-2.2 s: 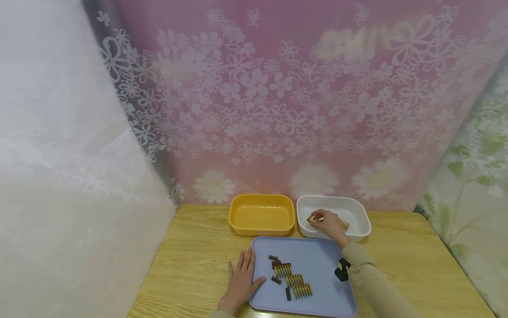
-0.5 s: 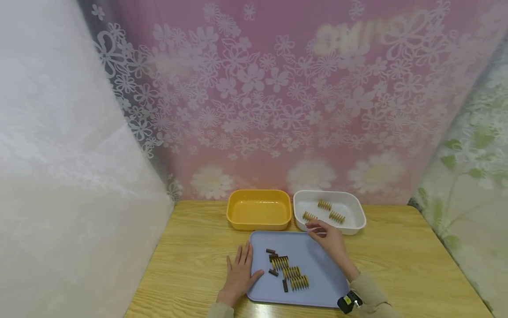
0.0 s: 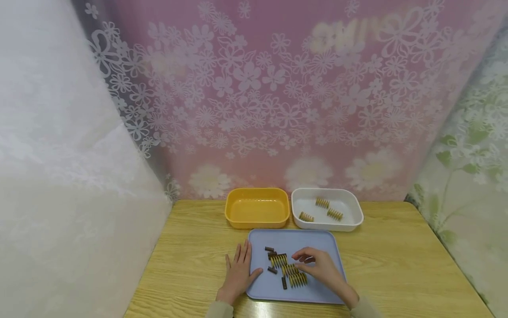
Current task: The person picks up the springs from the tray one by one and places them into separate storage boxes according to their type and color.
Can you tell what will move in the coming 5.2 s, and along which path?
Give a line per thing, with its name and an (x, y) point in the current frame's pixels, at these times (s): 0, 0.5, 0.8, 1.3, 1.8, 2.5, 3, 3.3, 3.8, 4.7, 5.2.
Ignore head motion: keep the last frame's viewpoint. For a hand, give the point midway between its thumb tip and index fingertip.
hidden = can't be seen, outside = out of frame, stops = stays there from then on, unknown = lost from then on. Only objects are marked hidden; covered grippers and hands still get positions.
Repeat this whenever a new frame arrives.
yellow coil spring: (298, 279) (299, 277) (298, 269) (300, 270) (306, 254) (316, 242) (331, 216) (325, 214) (321, 218) stops
right hand: (299, 261) (297, 278) (298, 270) (300, 270) (306, 254) (315, 240) (329, 214) (327, 214) (323, 219) (306, 225) (286, 261)

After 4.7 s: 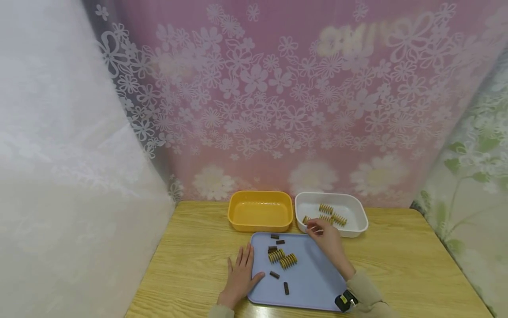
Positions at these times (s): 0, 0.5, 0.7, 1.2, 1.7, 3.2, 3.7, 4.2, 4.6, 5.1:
small brown spring: (286, 288) (286, 288) (286, 288) (289, 283) (292, 277) (273, 209) (268, 208) (267, 211) (259, 222) (259, 222)
right hand: (310, 227) (290, 263) (287, 276) (290, 283) (292, 275) (277, 211) (275, 213) (275, 212) (276, 203) (282, 222)

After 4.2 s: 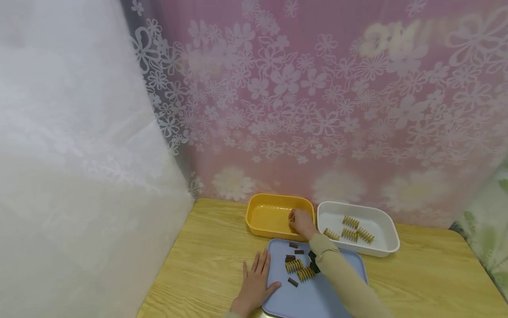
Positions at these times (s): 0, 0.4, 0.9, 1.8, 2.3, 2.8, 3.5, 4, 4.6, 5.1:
small brown spring: (292, 222) (286, 240) stops
yellow coil spring: (306, 274) (306, 274) (306, 274) (310, 275) (312, 280) (325, 266) (345, 235) (351, 233) (349, 230) (352, 234)
right hand: (296, 219) (298, 209) (304, 232) (307, 275) (310, 279) (322, 264) (342, 233) (350, 232) (350, 230) (346, 219)

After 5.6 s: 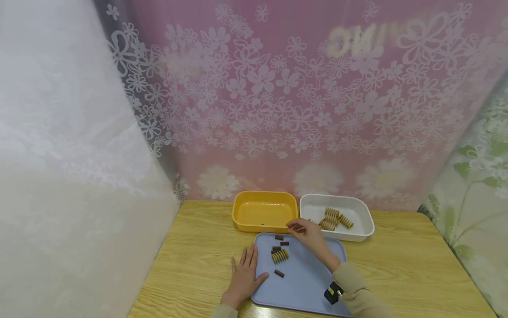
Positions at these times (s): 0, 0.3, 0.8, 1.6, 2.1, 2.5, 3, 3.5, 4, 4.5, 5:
yellow coil spring: (279, 256) (279, 256) (280, 257) (287, 255) (294, 245) (307, 225) (315, 213) (312, 218) stops
right hand: (293, 228) (280, 246) (281, 258) (286, 255) (294, 243) (305, 223) (316, 211) (316, 216) (318, 205) (309, 216) (296, 231)

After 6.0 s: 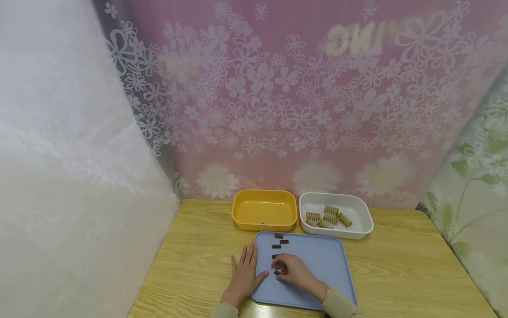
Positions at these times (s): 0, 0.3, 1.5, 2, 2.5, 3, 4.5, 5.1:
small brown spring: (279, 272) (279, 266) (284, 216) (277, 211) (275, 218) hidden hidden hidden
right hand: (280, 272) (281, 265) (286, 218) (279, 213) (278, 219) (277, 209) (279, 254) (279, 257)

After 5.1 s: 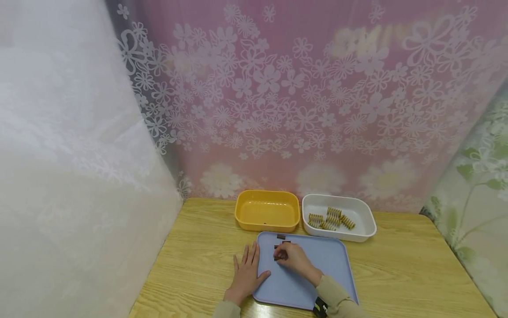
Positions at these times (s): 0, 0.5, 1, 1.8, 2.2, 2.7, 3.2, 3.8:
small brown spring: (278, 257) (280, 244) (285, 226) (279, 210) (280, 218) stops
right hand: (282, 258) (283, 245) (287, 227) (281, 212) (283, 219) (284, 209) (290, 213) (288, 234)

